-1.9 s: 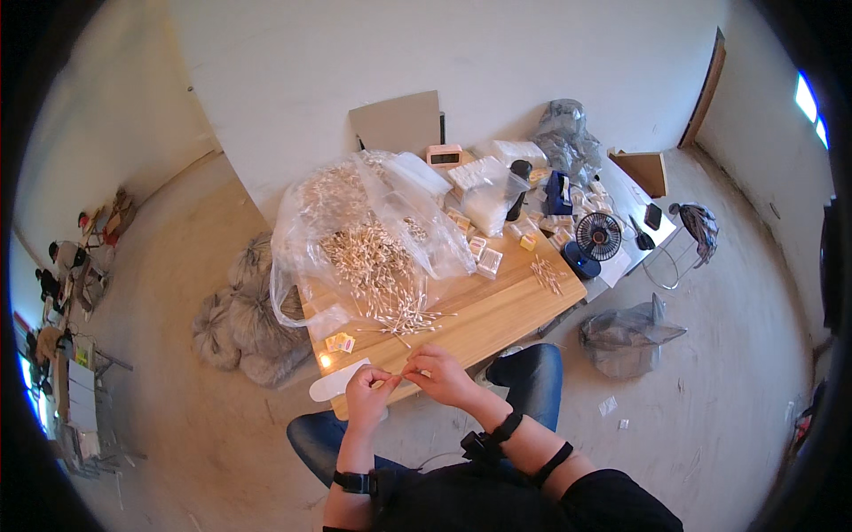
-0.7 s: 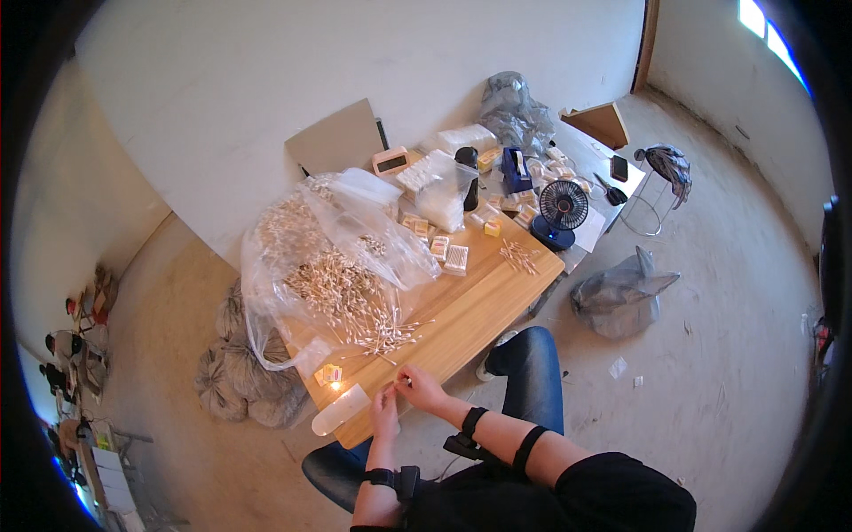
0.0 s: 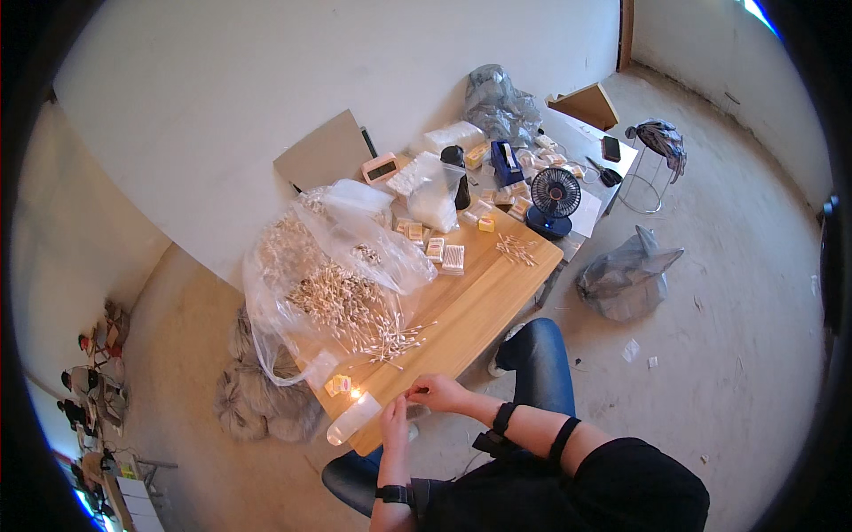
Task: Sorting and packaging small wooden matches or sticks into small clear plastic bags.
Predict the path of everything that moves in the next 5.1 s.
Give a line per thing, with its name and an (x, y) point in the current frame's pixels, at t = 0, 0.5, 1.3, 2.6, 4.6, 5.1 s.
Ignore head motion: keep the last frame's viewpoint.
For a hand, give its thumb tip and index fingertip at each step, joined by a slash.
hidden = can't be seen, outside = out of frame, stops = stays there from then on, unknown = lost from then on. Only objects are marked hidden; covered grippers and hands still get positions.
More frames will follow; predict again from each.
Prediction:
small clear plastic bag: (319, 368) (319, 368) (319, 368) (315, 370) (445, 433) (417, 444)
single wooden cotton swab: (410, 394) (456, 390) hidden hidden hidden hidden
left hand: (398, 397)/(406, 393) (415, 399)/(412, 401) (414, 424)/(394, 399) (320, 373)/(319, 375) (426, 415)/(432, 415) (411, 420)/(420, 427)
right hand: (410, 397)/(415, 394) (457, 385)/(463, 380) (438, 347)/(438, 338) (437, 338)/(439, 323) (430, 394)/(440, 400) (429, 419)/(420, 421)

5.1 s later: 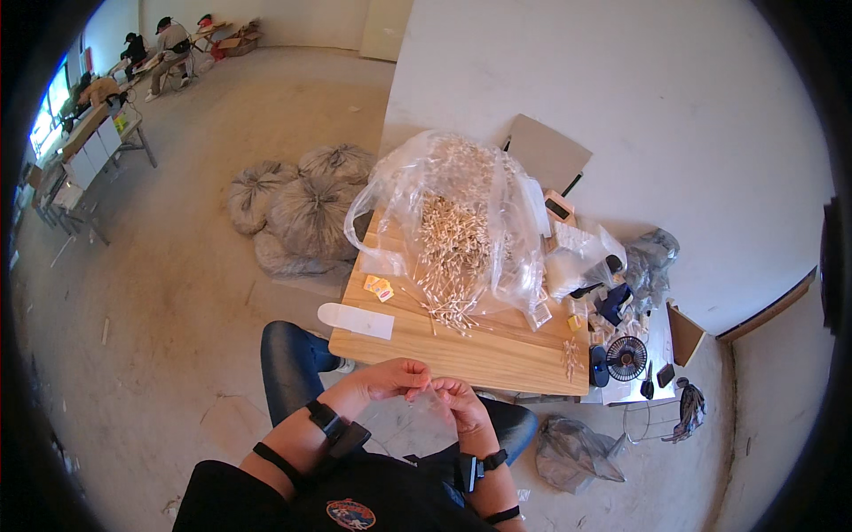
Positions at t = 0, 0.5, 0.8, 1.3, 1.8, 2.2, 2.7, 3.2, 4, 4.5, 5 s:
small clear plastic bag: (431, 402) (436, 395) (416, 393) (361, 354) (309, 312) (312, 310) (316, 309) (327, 310) (343, 313) stops
left hand: (428, 377)/(421, 388) (430, 382)/(425, 391) (415, 397)/(423, 388) (375, 366)/(366, 349) (311, 327)/(312, 307) (312, 319)/(317, 302) (318, 318)/(319, 304) (328, 325)/(338, 302) (345, 338)/(359, 303) (407, 340)/(403, 315) unknown
right hand: (440, 392)/(427, 385) (460, 397)/(449, 397) (427, 419)/(411, 403) (442, 361)/(441, 350) (477, 346)/(480, 350) (476, 345)/(478, 351) (477, 345)/(479, 351) (476, 346)/(479, 352) (475, 345)/(477, 350) (476, 346)/(480, 348) (436, 346)/(440, 343)

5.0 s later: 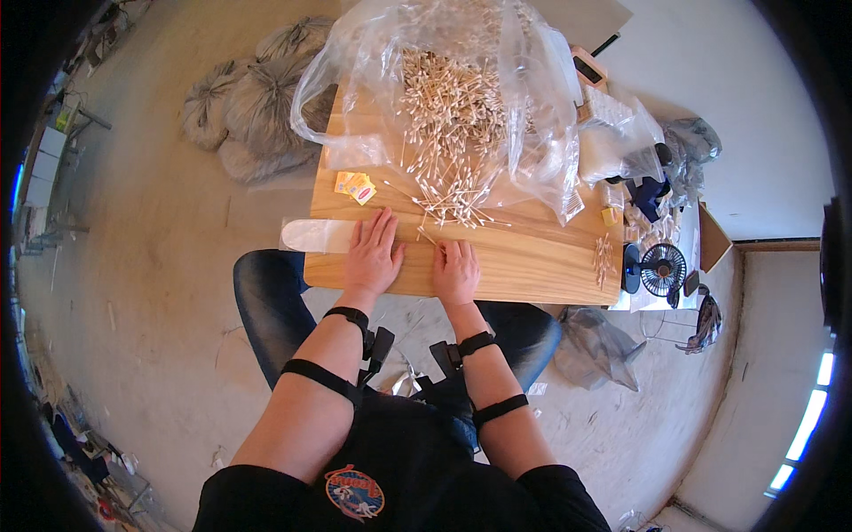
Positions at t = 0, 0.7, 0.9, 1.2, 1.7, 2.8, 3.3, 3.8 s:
right hand: (438, 249)/(443, 245) (428, 251)/(431, 242) (424, 256)/(425, 252) (419, 234)/(417, 229) (434, 246)/(436, 246) (422, 229)/(421, 226) (437, 244)/(433, 233) (448, 221)/(456, 221)

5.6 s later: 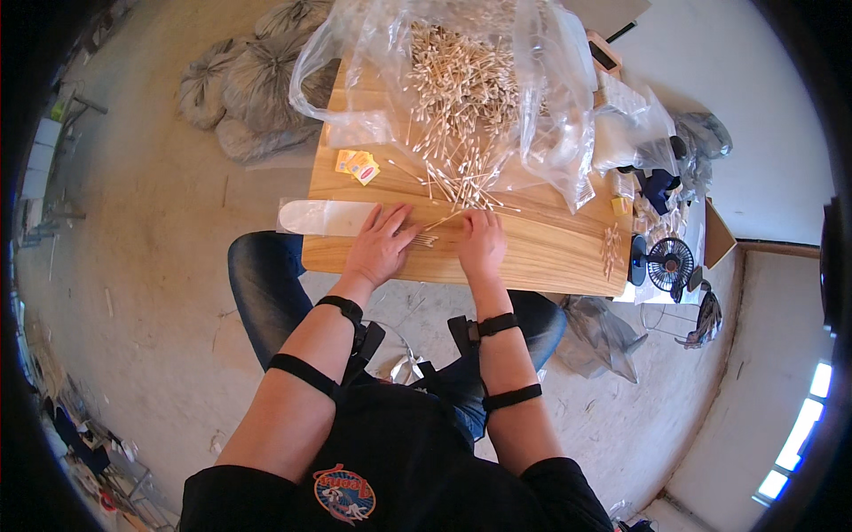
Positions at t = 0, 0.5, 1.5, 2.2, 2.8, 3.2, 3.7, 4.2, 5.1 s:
left hand: (405, 243)/(419, 225) (402, 239)/(411, 224) (414, 242)/(420, 217) (410, 241)/(410, 224) (410, 241)/(410, 220) (412, 240)/(417, 208) (414, 239)/(424, 213) (415, 240)/(424, 213) (409, 236)/(410, 210)
right hand: (463, 221)/(464, 218) (458, 224)/(460, 215) (440, 225)/(445, 221) (464, 222)/(486, 214) (463, 232)/(466, 229) (436, 215)/(436, 209) (470, 193)/(471, 186) (464, 198)/(466, 196) (442, 200)/(443, 192)

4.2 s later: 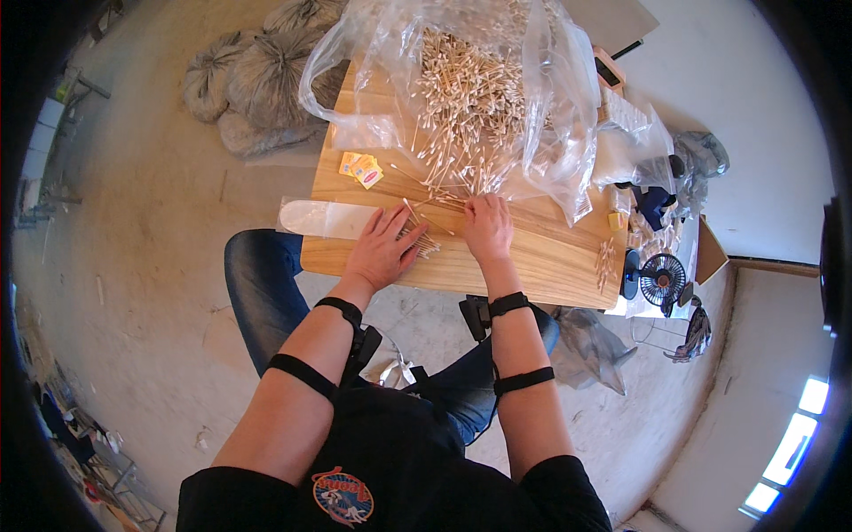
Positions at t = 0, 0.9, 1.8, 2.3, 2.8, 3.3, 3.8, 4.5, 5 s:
right hand: (464, 211)/(467, 209) (443, 212)/(445, 204) (460, 208)/(461, 204) (449, 205)/(451, 201) (427, 221)/(425, 217) (448, 240)/(447, 226) (457, 229)/(461, 216) (414, 258)/(440, 225) (422, 246)/(436, 217)

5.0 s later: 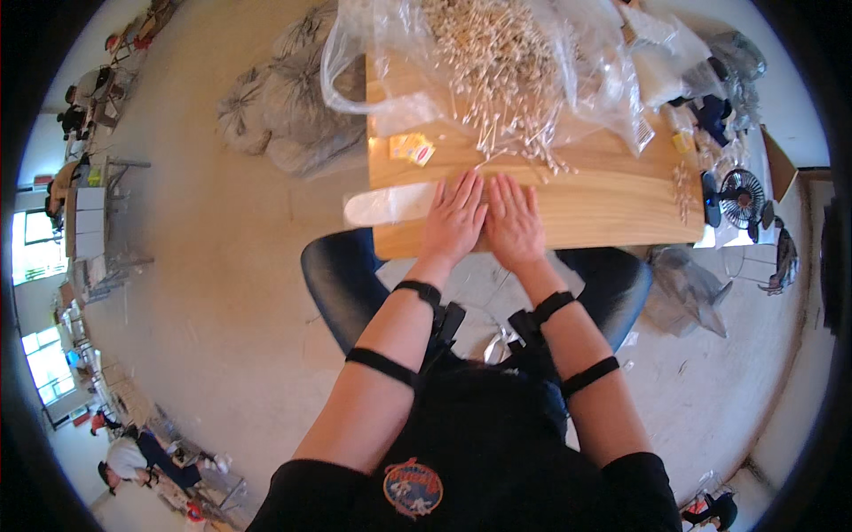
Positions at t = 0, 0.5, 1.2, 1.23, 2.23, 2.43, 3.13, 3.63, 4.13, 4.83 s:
bunch of wooden cotton swabs: (483, 210) (478, 202) stops
left hand: (484, 203)/(478, 172) (478, 214)/(471, 180) stops
right hand: (488, 208)/(494, 175) (480, 212)/(483, 177) (501, 201)/(493, 204) (501, 201)/(494, 204) (501, 201)/(494, 201) (505, 201)/(498, 201) (505, 202)/(497, 204) (504, 201)/(496, 196) (504, 198)/(497, 192) (502, 198)/(495, 188)

